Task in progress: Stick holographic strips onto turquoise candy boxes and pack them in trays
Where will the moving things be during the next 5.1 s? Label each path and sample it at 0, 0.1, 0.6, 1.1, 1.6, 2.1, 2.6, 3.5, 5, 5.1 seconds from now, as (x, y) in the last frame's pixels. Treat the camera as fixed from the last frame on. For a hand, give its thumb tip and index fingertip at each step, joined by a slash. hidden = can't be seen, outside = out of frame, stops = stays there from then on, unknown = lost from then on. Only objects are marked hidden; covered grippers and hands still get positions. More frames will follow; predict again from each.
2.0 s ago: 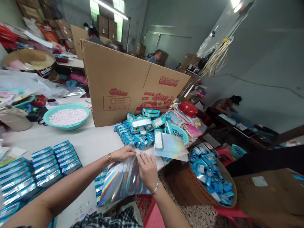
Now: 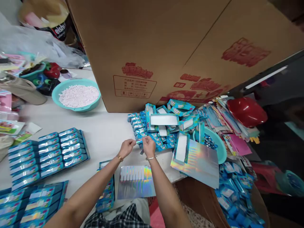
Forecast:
holographic sticker sheet: (136, 182) (136, 182) (136, 182) (136, 182) (136, 182) (136, 182) (136, 182) (139, 189) (133, 180) (133, 180)
holographic strip: (139, 141) (139, 138) (138, 136) (140, 137) (143, 146) (141, 139) (142, 140) hidden hidden hidden
left hand: (136, 142)/(136, 146) (136, 138)/(136, 142) (136, 136)/(137, 140) (137, 137)/(138, 141) (141, 146)/(140, 152) (138, 140)/(138, 144) (139, 143)/(139, 146) (144, 177)/(145, 176) (133, 136)/(136, 143) (134, 135)/(134, 140)
right hand: (144, 138)/(144, 141) (143, 134)/(143, 137) (143, 134)/(143, 134) (146, 134)/(144, 134) (147, 138)/(147, 140) (146, 137)/(145, 135) (147, 138)/(145, 134) (151, 175)/(148, 167) (140, 135)/(140, 137) (140, 132)/(139, 134)

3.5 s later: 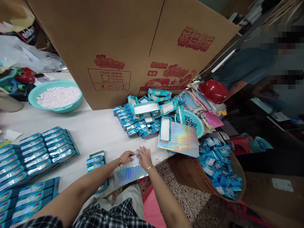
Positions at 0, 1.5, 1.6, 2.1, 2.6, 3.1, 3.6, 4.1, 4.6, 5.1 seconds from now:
holographic sticker sheet: (130, 171) (124, 166) (124, 166) (124, 166) (124, 166) (124, 166) (124, 166) (125, 167) (127, 166) (129, 166)
left hand: (134, 160)/(134, 159) (117, 124)/(122, 131) (118, 123)/(120, 129) (120, 122)/(121, 127) (120, 122)/(122, 126) (121, 122)/(122, 126) (120, 126)/(120, 129) (81, 160)/(81, 157) (98, 169)/(86, 163) (103, 158)/(98, 157)
right hand: (139, 156)/(136, 151) (124, 123)/(124, 125) (124, 121)/(124, 123) (127, 119)/(126, 121) (127, 119)/(127, 121) (127, 119)/(127, 120) (128, 120)/(127, 119) (137, 152)/(140, 150) unknown

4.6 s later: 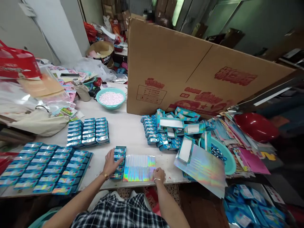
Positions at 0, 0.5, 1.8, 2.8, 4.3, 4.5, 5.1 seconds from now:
holographic sticker sheet: (141, 168) (142, 168) (166, 174) (165, 172) (146, 171) stops
holographic strip: hidden hidden hidden (182, 155) (155, 146) (156, 141) (171, 148)
left hand: (122, 157)/(115, 149) (127, 151)/(122, 149) (179, 154)/(178, 159) (174, 147)/(174, 152) (151, 138)/(151, 143) (154, 142)/(153, 141) (153, 144)/(152, 139)

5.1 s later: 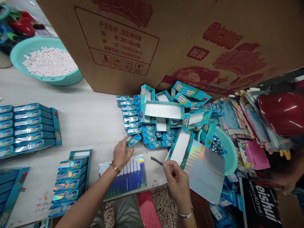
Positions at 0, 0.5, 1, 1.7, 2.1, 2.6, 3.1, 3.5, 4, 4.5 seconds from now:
turquoise candy box: (134, 140) (132, 142) (123, 144) (114, 151) (116, 147) (119, 147) (120, 147) stops
holographic strip: (157, 161) (162, 163) (154, 163) (110, 157) (112, 148) (117, 147) (119, 147) (120, 146) hidden hidden
holographic strip: hidden hidden hidden hidden hidden hidden hidden hidden (146, 163) (151, 147)
left hand: (131, 147)/(129, 138) (134, 145)/(129, 135) (124, 141)/(118, 141) (101, 150)/(111, 155) (108, 142)/(109, 146) (112, 141)/(111, 144) (115, 141)/(116, 143) (115, 140)/(115, 139) (141, 165)/(140, 168) (147, 144)/(146, 148)
right hand: (165, 165)/(164, 169) (169, 167)/(168, 171) (160, 165)/(159, 169) (115, 156)/(117, 159) (118, 148)/(119, 151) (122, 147)/(122, 150) (124, 146)/(124, 149) (126, 147)/(127, 147) (153, 154)/(152, 155) (158, 145)/(158, 139)

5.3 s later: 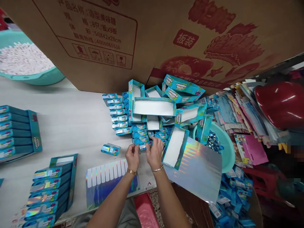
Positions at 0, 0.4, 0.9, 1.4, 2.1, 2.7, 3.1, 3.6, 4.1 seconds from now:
holographic strip: hidden hidden hidden hidden (137, 162) (137, 143) (137, 142) (133, 139) hidden
left hand: (138, 145)/(137, 147) (132, 151)/(132, 150) (129, 165)/(129, 163) (127, 165)/(129, 167) (128, 160)/(131, 158) (132, 144)/(132, 150) (131, 142)/(133, 146) (131, 140)/(132, 144) (130, 166)/(129, 157)
right hand: (148, 143)/(149, 138) (152, 146)/(148, 140) (134, 163)/(131, 157) (133, 171)/(129, 166) (146, 158)/(144, 161) (143, 141)/(143, 143) (144, 139)/(143, 141) (141, 138)/(142, 134) (152, 153)/(155, 144)

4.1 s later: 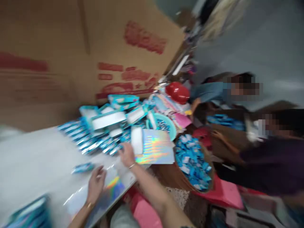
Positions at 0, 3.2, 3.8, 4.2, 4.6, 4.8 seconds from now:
turquoise tray of candy boxes: (29, 214) hidden outside outside outside outside
turquoise candy box: (83, 168) outside outside outside outside outside
right hand: (118, 153)/(119, 146) outside/(4, 195) outside outside outside outside

